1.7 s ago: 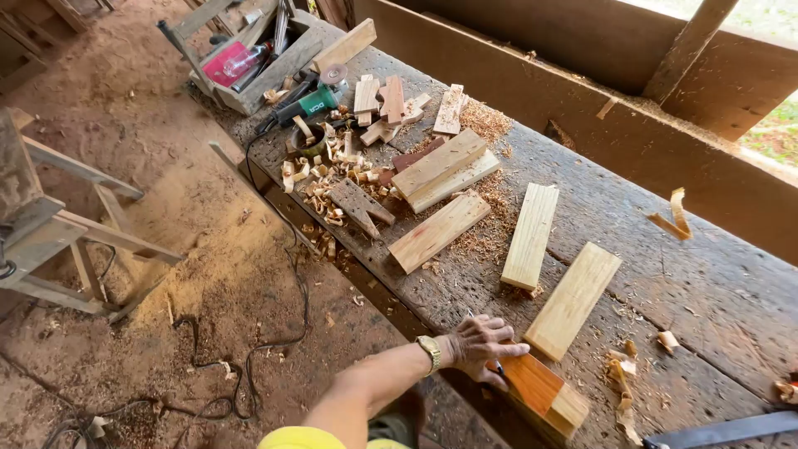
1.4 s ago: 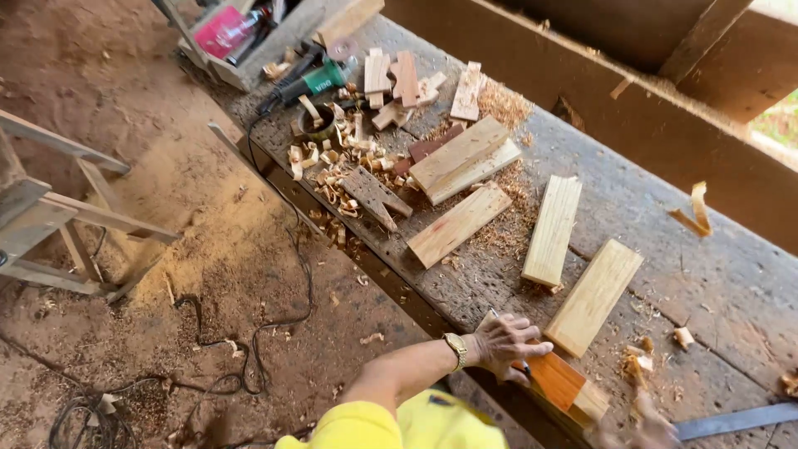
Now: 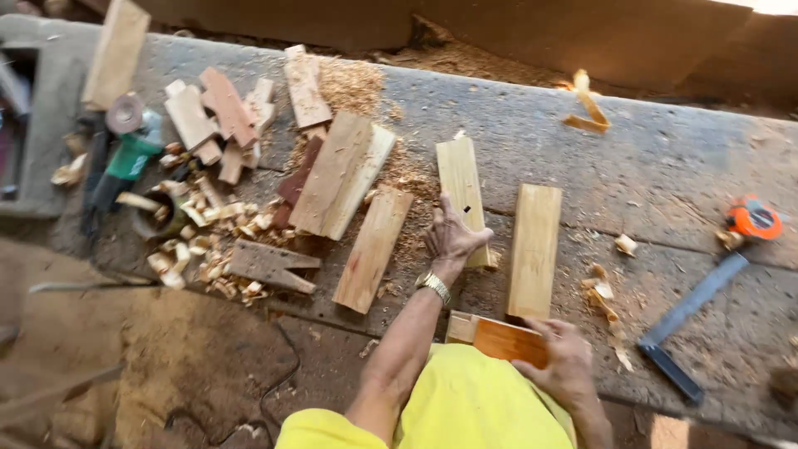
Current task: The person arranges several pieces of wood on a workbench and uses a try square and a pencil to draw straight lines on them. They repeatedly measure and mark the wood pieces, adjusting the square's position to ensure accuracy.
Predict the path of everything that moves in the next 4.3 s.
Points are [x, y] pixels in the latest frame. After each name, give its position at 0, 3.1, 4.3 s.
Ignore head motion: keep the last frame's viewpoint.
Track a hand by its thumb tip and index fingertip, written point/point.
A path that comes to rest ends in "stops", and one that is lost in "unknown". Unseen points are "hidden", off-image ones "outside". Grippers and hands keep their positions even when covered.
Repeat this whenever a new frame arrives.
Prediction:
orange shaped wooden template with tenons: [509, 343] [567, 316] [562, 297]
pale yellow wide wood block: [461, 193] [230, 233] [226, 234]
pinkish tan wood block: [373, 249] [373, 249] [493, 289]
left hand: [492, 228]/[445, 189] [217, 241]/[192, 245] [497, 309]/[491, 304]
right hand: [514, 366]/[529, 319] [598, 330]/[611, 288] [551, 321]/[581, 299]

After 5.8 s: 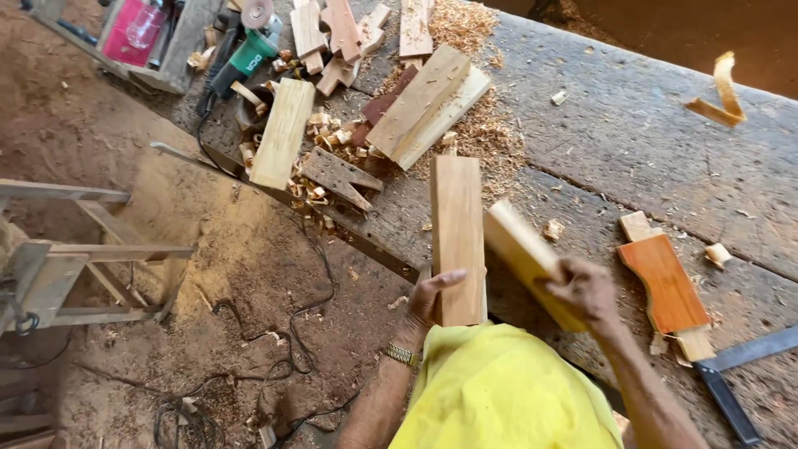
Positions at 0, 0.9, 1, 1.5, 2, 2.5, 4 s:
pinkish tan wood block: [458, 239] [485, 237] [494, 237] [520, 235] [518, 263] [538, 270] [531, 258]
golden brown wood block: [534, 264] [550, 250] [549, 250] [539, 231] [524, 246] [545, 253] [538, 241]
light brown wood block: [419, 102] [419, 102] [419, 102] [419, 102] [430, 95] [440, 94] [508, 313]
left hand: [459, 276]/[456, 259] [487, 266]/[482, 257] [497, 270]/[491, 262] [514, 265]/[512, 265] [421, 136]/[387, 120] [441, 124]/[407, 118] [453, 277]/[442, 273]
right hand: [543, 291]/[553, 273] [554, 276]/[564, 258] [552, 278]/[564, 258] [513, 295]/[560, 248] [574, 305]/[574, 257] [549, 312]/[629, 278] [534, 356]/[575, 358]

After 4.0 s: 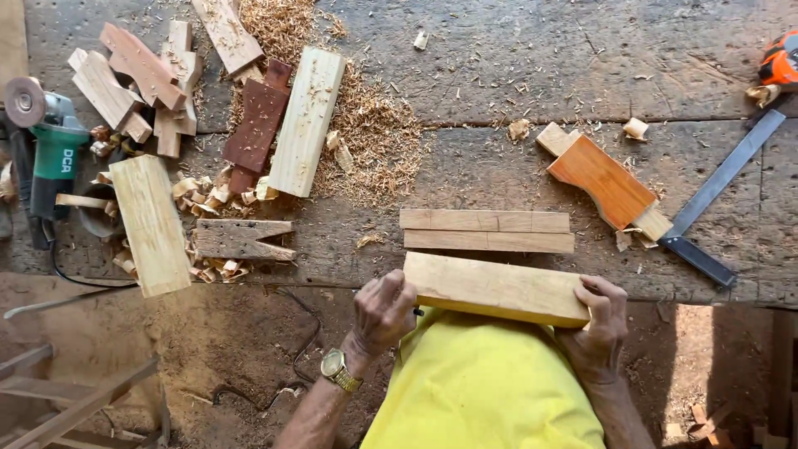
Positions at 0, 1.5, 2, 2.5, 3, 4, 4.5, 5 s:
pinkish tan wood block: [487, 241] [487, 241] [487, 241] [490, 239] [491, 214] [484, 209] [485, 221] [495, 211]
golden brown wood block: [485, 221] [485, 221] [485, 221] [490, 219] [492, 194] [482, 190] [483, 201] [493, 190]
light brown wood block: [495, 289] [478, 265] [486, 262] [490, 256] [490, 233] [485, 229] [487, 242] [486, 227]
slim marking pen with black tip: [415, 312] hidden [409, 261] [413, 226] [421, 215] [407, 237] hidden hidden
left hand: [424, 286]/[412, 289] [410, 269]/[411, 264] [415, 265]/[402, 242] [403, 245]/[406, 186] [415, 238]/[420, 171] [421, 249]/[406, 218] [401, 229]/[418, 184] [328, 174]/[300, 175]
right hand: [540, 306]/[577, 290] [539, 274]/[532, 257] [540, 274]/[585, 228] [556, 268]/[578, 194] [555, 237]/[570, 176] [549, 240]/[572, 204] [544, 256]/[538, 176] [533, 254]/[595, 170]

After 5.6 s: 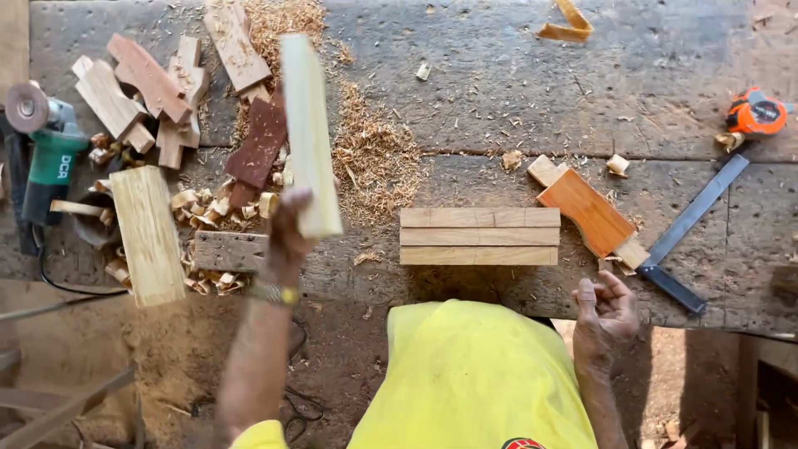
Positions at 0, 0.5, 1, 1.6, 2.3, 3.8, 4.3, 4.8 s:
pale cream wood block: [309, 135] [492, 285] [495, 330] [454, 293] [464, 293] [488, 305] [477, 276] [465, 267]
slim marking pen with black tip: hidden [361, 280] [402, 347] hidden hidden [354, 301] [371, 283] [387, 266]
left hand: [311, 198]/[329, 180] [417, 289]/[431, 269] [446, 337]/[433, 345] [476, 341]/[466, 318] [516, 348]/[473, 270] [400, 308]/[414, 294] [405, 277]/[401, 263] [417, 277]/[388, 248]
right hand: [585, 285]/[606, 276] [532, 311]/[547, 266] [567, 371]/[579, 283] [499, 374]/[524, 298] [479, 363]/[511, 345] [530, 303]/[550, 287] [515, 284]/[550, 260] [498, 281]/[538, 250]

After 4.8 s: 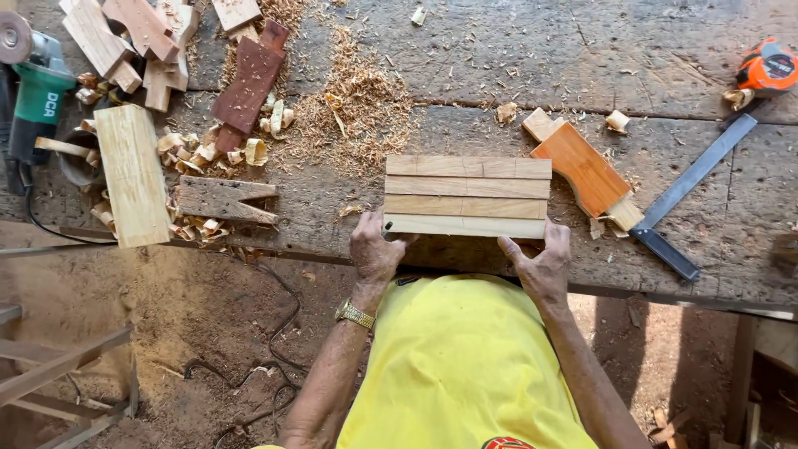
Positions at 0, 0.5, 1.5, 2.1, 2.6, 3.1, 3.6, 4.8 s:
pale cream wood block: [465, 226] [481, 239] stops
metal try square with black handle: [691, 176] [691, 176] [649, 191] [603, 183] [598, 179] [658, 199] [577, 212] [587, 242]
slim marking pen with black tip: [388, 226] [391, 233] hidden [396, 197] [402, 191] hidden hidden [704, 371]
left hand: [418, 237]/[389, 207] [423, 249]/[387, 200] [443, 240]/[459, 151] [427, 185]/[394, 168] [427, 179]/[410, 178] [438, 265]/[428, 162] [410, 226]/[381, 151] [514, 307]/[540, 290]
right hand: [498, 241]/[540, 210] [530, 250]/[595, 206] [586, 272]/[624, 247] [574, 249]/[588, 227] [570, 250]/[588, 229] [627, 294]/[648, 267] [583, 295]/[595, 275] [648, 338]/[643, 324]

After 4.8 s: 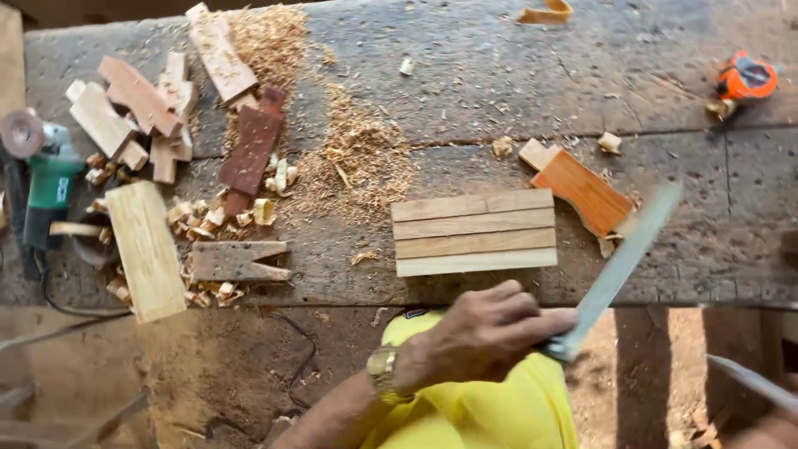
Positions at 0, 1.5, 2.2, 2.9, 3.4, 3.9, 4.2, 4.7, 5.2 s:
metal try square with black handle: [616, 271] [558, 248] [532, 234] [512, 257] stops
slim marking pen with black tip: [754, 380] [589, 267] [566, 231] [544, 278] [545, 278] [545, 278] [545, 275] [621, 210] [618, 220]
left hand: [548, 333]/[572, 314] [545, 193]/[536, 169] [518, 186]/[509, 160] [509, 199]/[504, 181] [509, 197]/[507, 179] [508, 198]/[504, 180] [514, 220]/[502, 183] stops
right hand: [690, 351]/[682, 335] [563, 268]/[564, 272] [537, 235]/[528, 248] [517, 274]/[517, 282] [517, 274]/[516, 279] [519, 274]/[519, 283] [515, 274]/[521, 285] [588, 239]/[631, 214] [584, 227]/[624, 229]

